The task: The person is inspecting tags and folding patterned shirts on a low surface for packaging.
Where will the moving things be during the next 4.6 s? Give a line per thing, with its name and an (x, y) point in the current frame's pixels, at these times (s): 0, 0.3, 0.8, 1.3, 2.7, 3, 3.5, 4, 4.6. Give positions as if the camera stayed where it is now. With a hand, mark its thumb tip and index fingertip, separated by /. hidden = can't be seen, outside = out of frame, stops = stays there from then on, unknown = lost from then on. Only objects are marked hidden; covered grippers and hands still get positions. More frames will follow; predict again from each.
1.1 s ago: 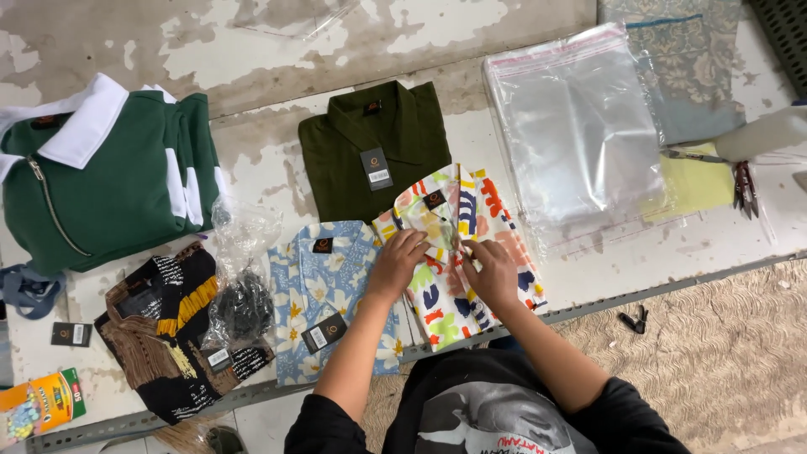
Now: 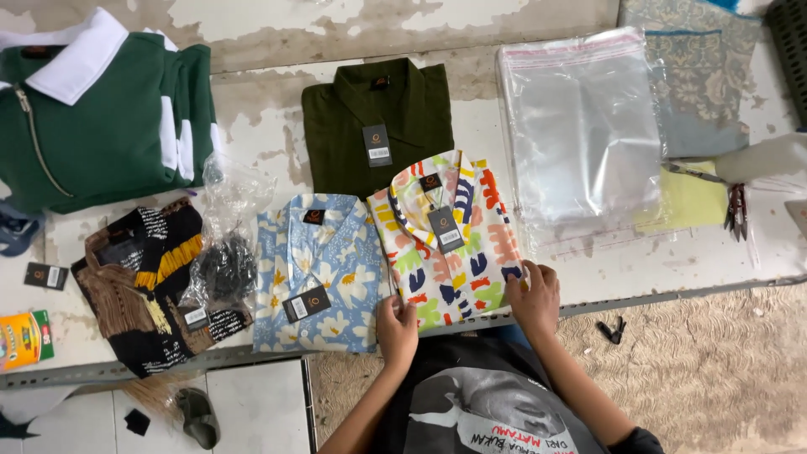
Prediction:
left hand: (414, 304)/(401, 300) (414, 284)/(405, 280) (400, 279)/(388, 277) (408, 256)/(397, 251) (412, 317)/(404, 312) (411, 321)/(394, 311) (415, 283)/(405, 279) (396, 293)/(385, 288) (426, 295)/(417, 299)
right hand: (512, 278)/(526, 265) (497, 261)/(503, 261) (508, 264)/(512, 261) (491, 231)/(495, 232) (519, 301)/(521, 302) (525, 297)/(532, 293) (502, 265)/(507, 262) (511, 272)/(518, 273) (518, 268)/(524, 270)

